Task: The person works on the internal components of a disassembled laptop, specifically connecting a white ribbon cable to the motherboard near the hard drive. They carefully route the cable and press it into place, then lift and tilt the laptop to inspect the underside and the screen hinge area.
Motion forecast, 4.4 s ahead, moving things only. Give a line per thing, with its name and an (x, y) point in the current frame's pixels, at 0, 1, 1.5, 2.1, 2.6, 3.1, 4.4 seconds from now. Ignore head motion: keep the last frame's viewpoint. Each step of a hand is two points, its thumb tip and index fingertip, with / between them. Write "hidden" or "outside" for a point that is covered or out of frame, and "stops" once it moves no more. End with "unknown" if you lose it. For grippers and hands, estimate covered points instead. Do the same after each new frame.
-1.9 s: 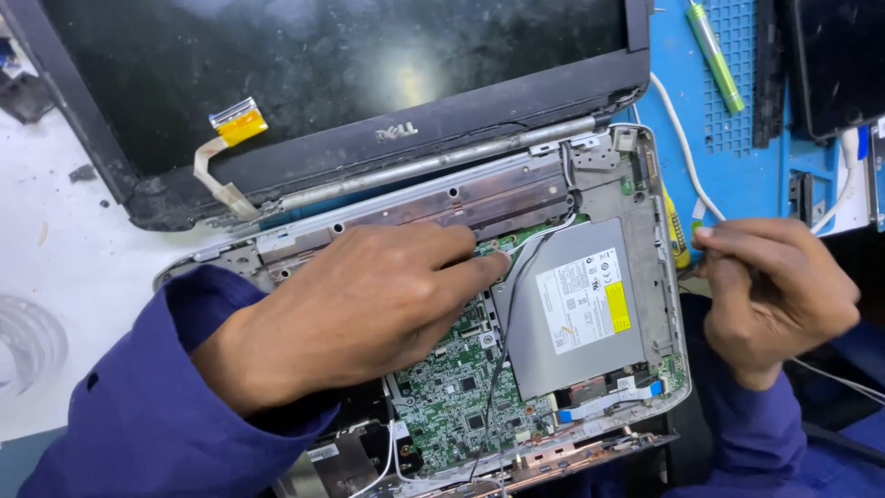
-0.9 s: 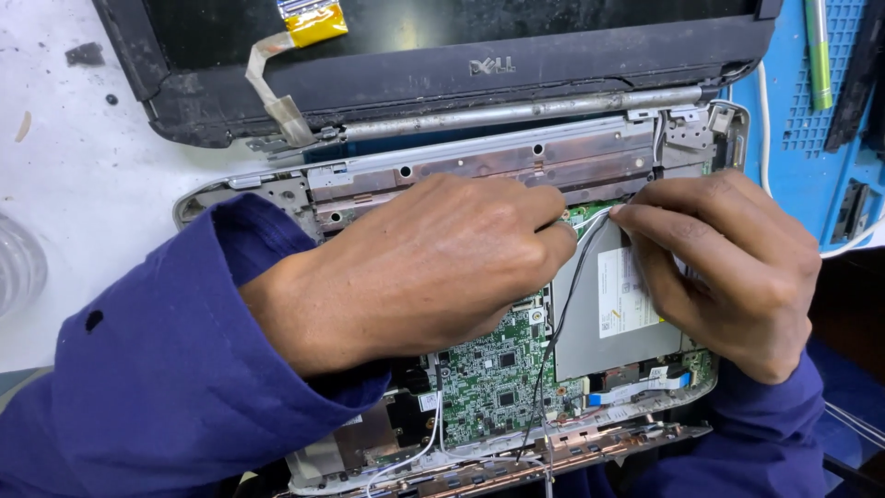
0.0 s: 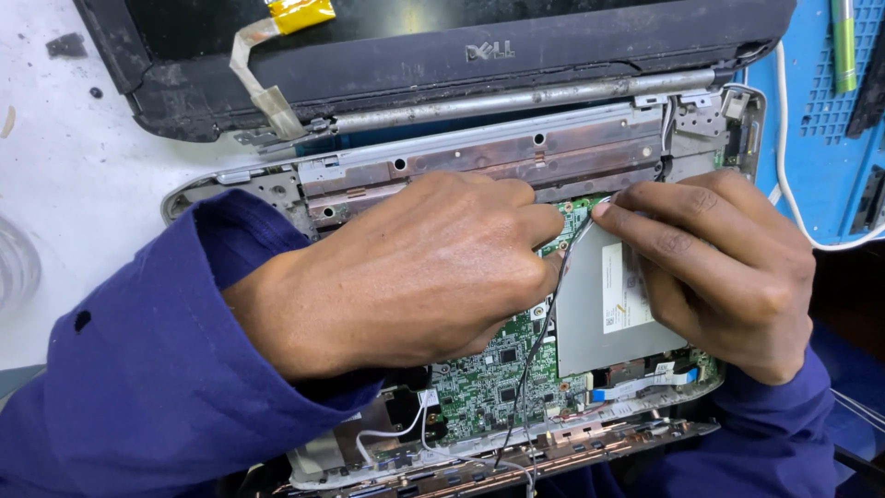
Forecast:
bundle of thin white, grey and black antenna wires: (575, 238) (584, 240) (574, 244) (575, 233) (572, 225) (583, 226) (592, 259)
left hand: (503, 272)/(492, 284) (515, 258)/(505, 283) (506, 253)/(494, 285) (511, 250)/(497, 274) (504, 242)/(501, 276) (524, 234)/(511, 273) (528, 261)/(544, 283)
right hand: (639, 225)/(603, 211) (614, 221)/(618, 224) (677, 203)/(649, 203) (603, 235)/(584, 219) (607, 259)/(587, 238) (629, 240)/(582, 256) (663, 263)/(588, 263)

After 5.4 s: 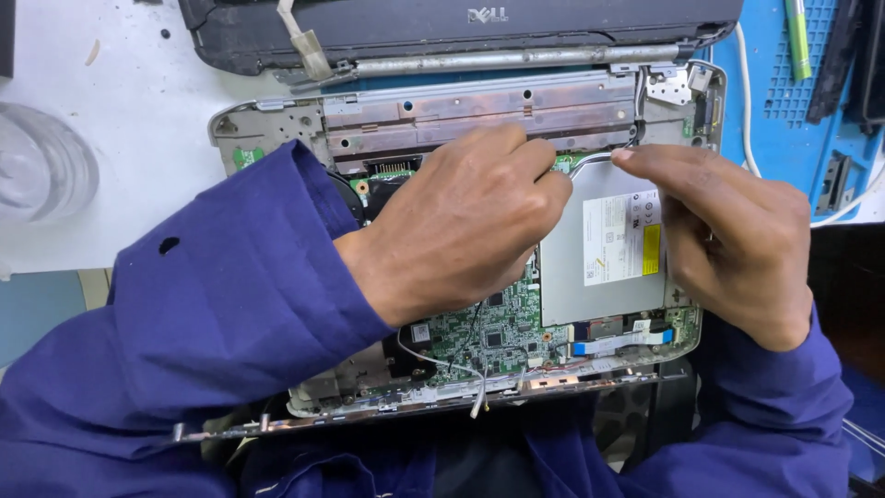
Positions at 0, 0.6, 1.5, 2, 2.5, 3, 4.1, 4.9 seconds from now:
bundle of thin white, grey and black antenna wires: (574, 172) (568, 178) (577, 189) (580, 192) (562, 217) (561, 248) (580, 303) (587, 276)
palmrest panel with copper-coloured underside: (422, 411) (422, 411) (422, 411) (422, 411) (422, 411) (432, 454) outside (454, 444)
left hand: (516, 189)/(513, 222) (562, 249)/(523, 228) (535, 195)/(520, 226) (544, 202)/(531, 210) (438, 204)/(480, 205) (450, 264)/(461, 235) outside (437, 273)/(489, 260)
right hand: (688, 182)/(628, 162) (626, 184)/(580, 173) (624, 192)/(585, 189) (633, 202)/(580, 189) (662, 293)/(619, 263) (662, 496)/(621, 477) outside (637, 448)/(626, 422)

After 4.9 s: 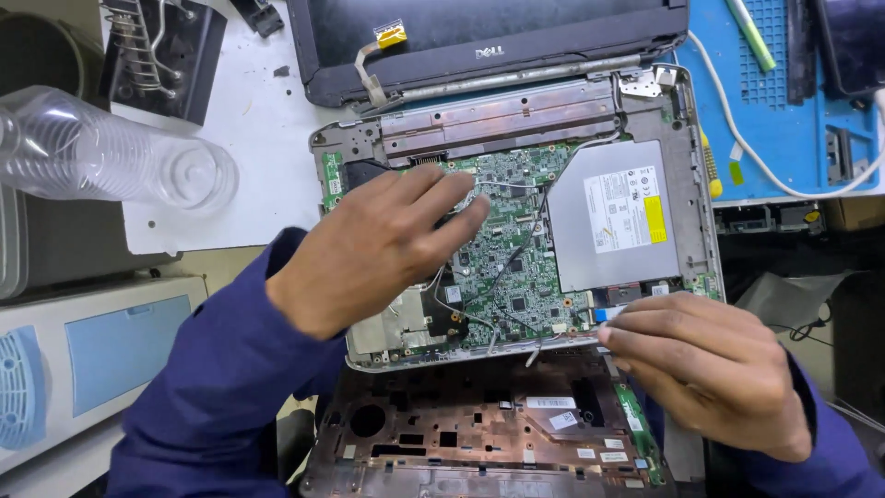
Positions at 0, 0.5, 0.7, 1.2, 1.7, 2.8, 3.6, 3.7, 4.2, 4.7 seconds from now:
bundle of thin white, grey and black antenna wires: (536, 190) (539, 178) (532, 180) (510, 185) (519, 183) (528, 191) stops
left hand: (443, 228)/(477, 206) (470, 215)/(498, 201) (465, 220)/(502, 198) (459, 217)/(489, 193) (458, 221)/(494, 194) (457, 238)/(496, 209) (467, 238)/(498, 207) (474, 244)/(498, 207) (475, 243)/(500, 208) (473, 226)/(498, 201)
right hand: (619, 363)/(607, 341) (627, 297)/(626, 283) (622, 250)/(627, 242) (594, 218)/(612, 223) (595, 219)/(606, 216) outside (836, 90)/(865, 75) (845, 92)/(871, 73) (633, 347)/(642, 321) (567, 327)/(562, 297)

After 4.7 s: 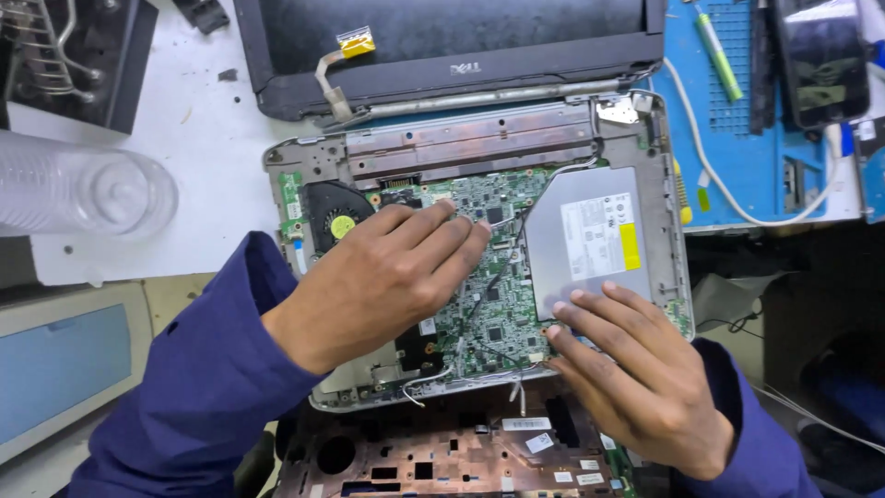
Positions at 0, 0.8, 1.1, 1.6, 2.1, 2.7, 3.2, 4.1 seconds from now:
bundle of thin white, grey and black antenna wires: (517, 220) (515, 219) (531, 218) (539, 193) (541, 186) stops
left hand: (453, 255)/(481, 230) (506, 292)/(486, 244) (494, 287)/(525, 254) (495, 211)/(533, 198) (515, 203)/(514, 210) (510, 198)/(497, 215) (516, 202)/(509, 209) (513, 193)/(511, 219)
right hand: (553, 364)/(549, 333) (523, 390)/(515, 347) (528, 403)/(524, 347) (531, 401)/(525, 344) (624, 248)/(604, 221) (587, 186)/(555, 165) (582, 190)/(557, 163) (615, 190)/(558, 184)

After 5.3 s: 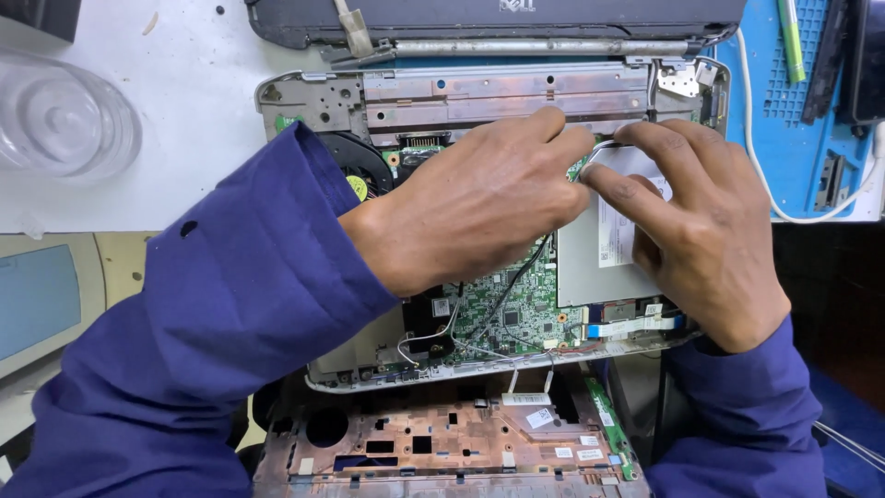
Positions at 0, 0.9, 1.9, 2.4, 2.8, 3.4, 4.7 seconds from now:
bundle of thin white, grey and black antenna wires: (581, 169) (589, 170) (581, 169) (582, 172) (590, 167) (589, 163) (602, 162)
left hand: (547, 180)/(538, 208) (555, 179)/(546, 196) (545, 181)/(581, 176) (557, 178)/(544, 191) (555, 176)/(544, 188) (561, 180)/(539, 193) (544, 178)/(578, 173)
right hand: (645, 169)/(598, 163) (645, 175)/(609, 152) (605, 140)/(603, 135) (620, 140)/(611, 146) (636, 135)/(618, 141) (685, 175)/(649, 144) (688, 265)/(681, 253)

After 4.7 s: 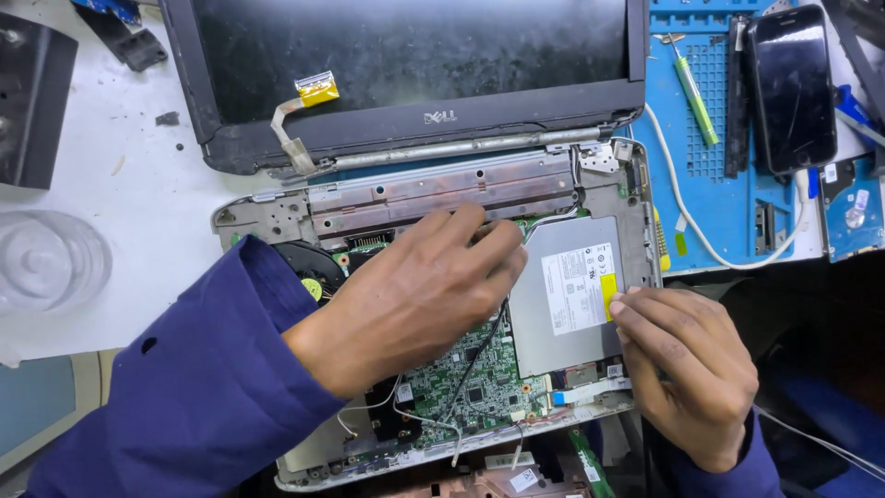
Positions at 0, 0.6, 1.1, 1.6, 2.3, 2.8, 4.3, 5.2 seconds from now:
bundle of thin white, grey and black antenna wires: (526, 241) (520, 244) (515, 244) (524, 246) (523, 247) (518, 252) (510, 251) (526, 245)
silver optical drive with white and yellow label: (567, 295) (567, 295) (567, 295) (567, 295) (563, 295) (563, 297) (575, 290) (591, 289)
left hand: (476, 259)/(506, 252) (477, 261)/(511, 250) (465, 263)/(508, 246) (458, 267)/(518, 251) (478, 269)/(519, 251) (482, 266)/(515, 251) (444, 274)/(501, 259) (439, 269)/(520, 253)
right hand: (625, 325)/(616, 315) (617, 328)/(606, 315) (670, 272)/(672, 265) (668, 297)/(668, 276) (606, 322)/(669, 228) (585, 332)/(649, 238) (519, 302)/(521, 222) (590, 285)/(560, 252)

